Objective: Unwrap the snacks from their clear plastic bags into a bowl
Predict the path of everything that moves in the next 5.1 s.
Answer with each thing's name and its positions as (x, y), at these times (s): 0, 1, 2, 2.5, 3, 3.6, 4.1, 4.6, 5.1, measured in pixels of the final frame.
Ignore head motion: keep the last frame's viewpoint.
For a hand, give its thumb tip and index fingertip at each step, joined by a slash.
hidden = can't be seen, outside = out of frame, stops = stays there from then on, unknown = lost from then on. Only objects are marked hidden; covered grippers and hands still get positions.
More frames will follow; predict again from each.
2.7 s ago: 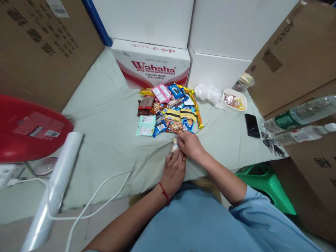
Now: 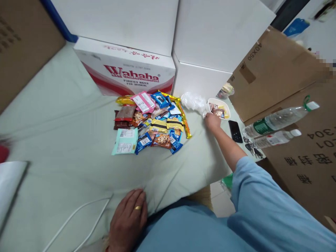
clear plastic wrap piece: (206, 112) (172, 155) (173, 160) (180, 167) (176, 159) (176, 159) (170, 158) (167, 162) (174, 167)
left hand: (143, 199)/(148, 195) (176, 160)/(173, 161) (162, 158)/(161, 154) (167, 162)/(165, 162) (179, 162)/(173, 162) (180, 162)/(177, 161) (163, 160)/(161, 160) (146, 155)/(149, 160) (145, 157)/(146, 164)
right hand: (207, 119)/(205, 119) (181, 162)/(176, 162) (181, 161)/(178, 159) (195, 150)/(191, 149) (180, 157)/(181, 158) (181, 156)/(183, 157) (190, 143)/(189, 148) (187, 153)/(188, 154) (203, 168)/(197, 159)

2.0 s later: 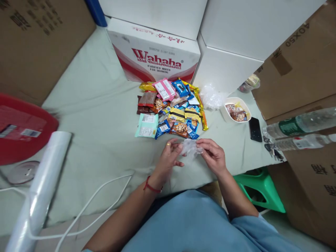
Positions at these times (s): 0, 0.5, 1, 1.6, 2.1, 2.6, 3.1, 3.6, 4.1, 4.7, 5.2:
clear plastic wrap piece: (190, 149) (196, 156) (192, 148) (192, 148) (186, 147) (184, 149) (190, 155) (186, 157) (186, 156) (191, 157) (195, 155)
left hand: (182, 144)/(179, 141) (186, 149)/(183, 149) (196, 151)/(189, 150) (198, 151)/(194, 150) (181, 147)/(178, 147) (166, 140)/(168, 145) (164, 142)/(164, 149) (166, 141)/(165, 148) (162, 141)/(166, 149) (168, 156)/(161, 153) (164, 158)/(163, 147)
right hand: (200, 150)/(196, 148) (213, 142)/(209, 141) (198, 147)/(197, 147) (200, 146)/(200, 147) (208, 134)/(206, 139) (205, 143)/(205, 145) (219, 161)/(215, 151) (205, 165)/(204, 164) (209, 166)/(209, 169) (216, 143)/(216, 146) (183, 179)/(176, 173)

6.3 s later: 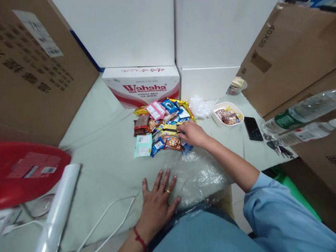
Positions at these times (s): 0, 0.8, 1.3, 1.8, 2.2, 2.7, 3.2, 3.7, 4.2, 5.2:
brown cookie packet: (173, 143) (187, 141) (195, 133) (190, 160) (190, 155) (182, 168) (183, 172) (192, 169) (183, 164) (184, 167)
blue snack packet: (187, 147) (181, 146) (188, 139) (186, 172) (183, 172) (179, 173) (180, 172) (188, 170) (178, 165) (178, 168)
left hand: (174, 194)/(177, 177) (176, 195)/(178, 178) (169, 184)/(169, 173) (177, 186)/(171, 166) (179, 188)/(171, 166) (176, 185)/(171, 165) (178, 186)/(166, 165) (172, 181)/(166, 164) (172, 181)/(166, 164) (157, 191)/(164, 175)
right hand: (178, 136)/(178, 132) (184, 144)/(185, 142) (194, 135)/(196, 132) (188, 166)/(186, 160) (189, 161)/(187, 153) (183, 186)/(176, 172) (184, 180)/(178, 165) (196, 175)/(188, 164) (183, 172)/(177, 157) (199, 177)/(195, 165)

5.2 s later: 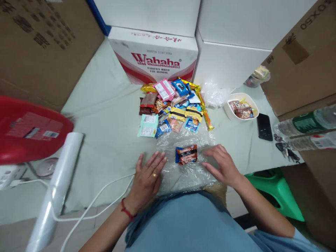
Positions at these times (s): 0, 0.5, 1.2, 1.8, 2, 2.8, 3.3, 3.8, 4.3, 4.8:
clear plastic wrap piece: (185, 165) (187, 164) (182, 151) (181, 146) (183, 147) (177, 155) (185, 155) (192, 151) (191, 153) (178, 151)
left hand: (159, 173)/(168, 159) (159, 186)/(164, 182) (156, 147)/(159, 154) (181, 163)/(190, 152) (181, 163)/(189, 155) (147, 153)/(153, 147) (177, 160)/(178, 161) (190, 167)/(198, 156) (188, 167)/(197, 156) (176, 174)/(184, 164)
right hand: (203, 167)/(201, 155) (214, 178)/(208, 178) (199, 152)/(192, 147) (194, 138)/(187, 137) (186, 134)/(184, 119) (185, 164)/(175, 159) (189, 162)/(177, 153) (202, 152)/(202, 144) (206, 153)/(209, 156) (180, 148)/(182, 146)

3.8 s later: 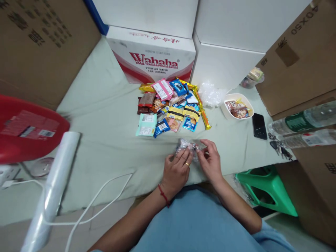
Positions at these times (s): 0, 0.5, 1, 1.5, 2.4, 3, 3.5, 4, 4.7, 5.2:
clear plastic wrap piece: (189, 148) (189, 150) (176, 148) (188, 152) hidden hidden hidden hidden (234, 99) (234, 99)
blue snack packet: hidden hidden hidden (187, 152) hidden hidden hidden hidden (234, 98) (234, 98)
clear plastic wrap piece: hidden hidden hidden hidden hidden hidden hidden hidden (202, 130) (173, 150)
crumpled clear plastic wad: hidden hidden hidden hidden hidden hidden hidden (212, 94) (209, 127) (194, 146)
left hand: (187, 164)/(195, 153) (186, 165)/(194, 154) (174, 171)/(181, 161) (173, 163)/(172, 151) (160, 167)/(163, 163) (161, 167)/(164, 164) (158, 167)/(163, 164) (164, 162)/(168, 160) (175, 156)/(175, 151) (169, 147)/(170, 149)
right hand: (199, 149)/(199, 141) (203, 151)/(206, 154) (177, 146)/(179, 144) (190, 152)/(184, 146) unknown

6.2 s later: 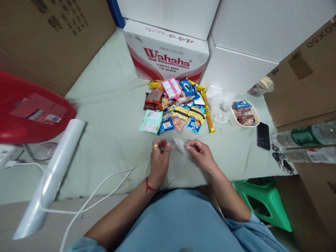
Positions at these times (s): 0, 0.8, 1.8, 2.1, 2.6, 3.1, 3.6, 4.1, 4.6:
clear plastic wrap piece: (180, 146) (191, 146) (183, 147) (188, 152) (188, 140) (185, 148) (177, 143) (186, 143) (181, 144)
left hand: (170, 143)/(168, 140) (190, 161)/(180, 143) (169, 138)/(165, 139) (176, 139)/(173, 140) (187, 149)/(183, 150) (170, 138)/(170, 145) (167, 138)/(167, 143) (160, 134)/(160, 141) (155, 137)/(155, 135)
right hand: (185, 148)/(186, 149) (197, 150)/(201, 150) (195, 157)/(196, 156) (201, 147)/(197, 147) (195, 146)/(194, 149) (201, 144)/(199, 147) (184, 153)/(184, 153) (213, 152)/(214, 151) (184, 152)/(182, 154)

